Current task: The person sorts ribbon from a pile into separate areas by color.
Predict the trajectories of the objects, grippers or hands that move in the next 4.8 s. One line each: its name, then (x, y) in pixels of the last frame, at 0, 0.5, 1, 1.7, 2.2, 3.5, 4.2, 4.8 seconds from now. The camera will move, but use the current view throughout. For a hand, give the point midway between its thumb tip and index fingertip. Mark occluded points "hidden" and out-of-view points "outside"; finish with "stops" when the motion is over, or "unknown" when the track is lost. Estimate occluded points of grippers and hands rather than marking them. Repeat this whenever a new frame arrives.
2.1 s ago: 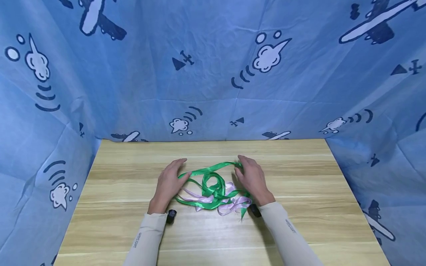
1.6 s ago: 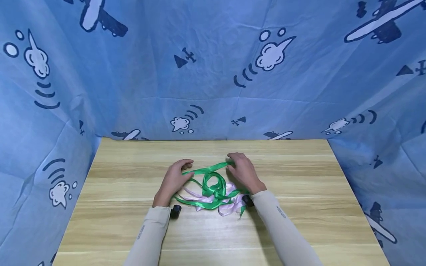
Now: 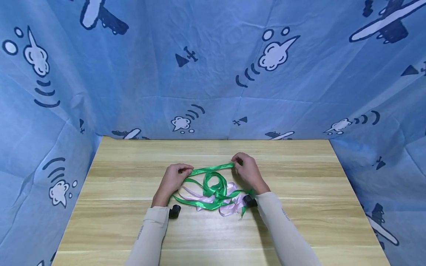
left hand: (200, 169) (198, 169) (194, 168) (186, 166) (180, 165) (163, 161) (151, 161) (143, 161)
right hand: (240, 162) (243, 161) (248, 161) (256, 161) (263, 159) (279, 159) (286, 159) (292, 160)

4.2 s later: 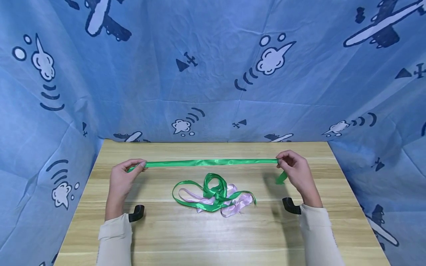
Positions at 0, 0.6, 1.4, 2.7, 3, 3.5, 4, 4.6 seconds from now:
green satin ribbon: (212, 162) (212, 163) (212, 164) (212, 165) (213, 165) (214, 164) (213, 158) (212, 151)
left hand: (153, 162) (145, 162) (136, 163) (126, 165) (127, 165) (128, 162) (132, 157) (136, 150)
right hand: (284, 159) (290, 160) (300, 161) (310, 163) (312, 163) (313, 162) (309, 156) (302, 148)

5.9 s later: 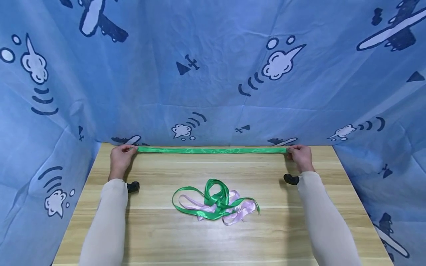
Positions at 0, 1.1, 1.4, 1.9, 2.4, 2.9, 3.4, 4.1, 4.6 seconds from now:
green satin ribbon: (212, 198) (212, 198) (212, 198) (212, 198) (212, 198) (212, 198) (212, 198) (212, 198) (212, 181)
left hand: (144, 147) (146, 147) (142, 146) (138, 147) (161, 157) (187, 164) (207, 172) (218, 179) (219, 181)
right hand: (295, 149) (294, 145) (299, 145) (303, 145) (285, 152) (263, 162) (244, 171) (227, 177) (222, 179)

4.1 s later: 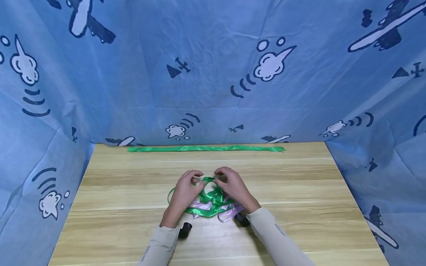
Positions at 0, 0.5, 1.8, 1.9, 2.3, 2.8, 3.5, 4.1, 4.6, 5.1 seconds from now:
green satin ribbon: (209, 194) (207, 181) (210, 178) (210, 177) (212, 176) (211, 176) (211, 172) (211, 171) (212, 170) (209, 169)
left hand: (212, 178) (213, 181) (205, 180) (204, 180) (201, 181) (195, 180) (180, 177) (168, 176) (160, 175) (145, 172)
right hand: (221, 177) (216, 179) (229, 173) (230, 173) (238, 171) (242, 171) (256, 165) (270, 163) (279, 163) (285, 162)

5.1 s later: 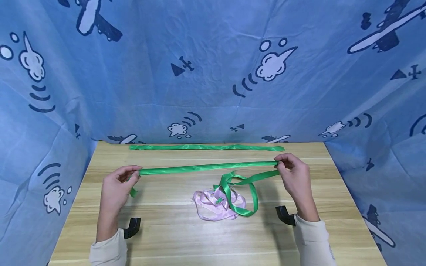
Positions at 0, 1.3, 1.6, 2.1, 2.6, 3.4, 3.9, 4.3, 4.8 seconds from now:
left hand: (147, 169) (122, 168) (117, 168) (109, 169) (98, 169) (91, 169) stops
right hand: (285, 161) (305, 160) (310, 160) (317, 162) (323, 163) (330, 167) (334, 168) (337, 168) (339, 169)

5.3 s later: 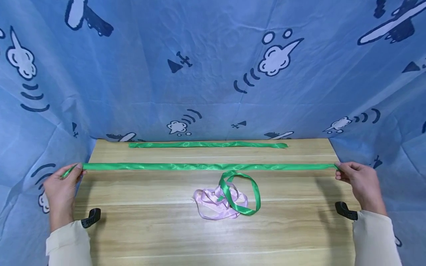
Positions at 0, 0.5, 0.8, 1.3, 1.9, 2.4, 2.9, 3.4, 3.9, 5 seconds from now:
green satin ribbon: (209, 166) (209, 162) (208, 156) (204, 150) (204, 153) stops
left hand: (89, 165) (95, 158) (101, 153) (107, 146) (111, 147) (112, 148) (112, 148) (113, 149) (114, 148) (111, 154)
right hand: (339, 165) (335, 162) (328, 155) (317, 149) (312, 153) (311, 152) (310, 151) (312, 150) (314, 151) (322, 159)

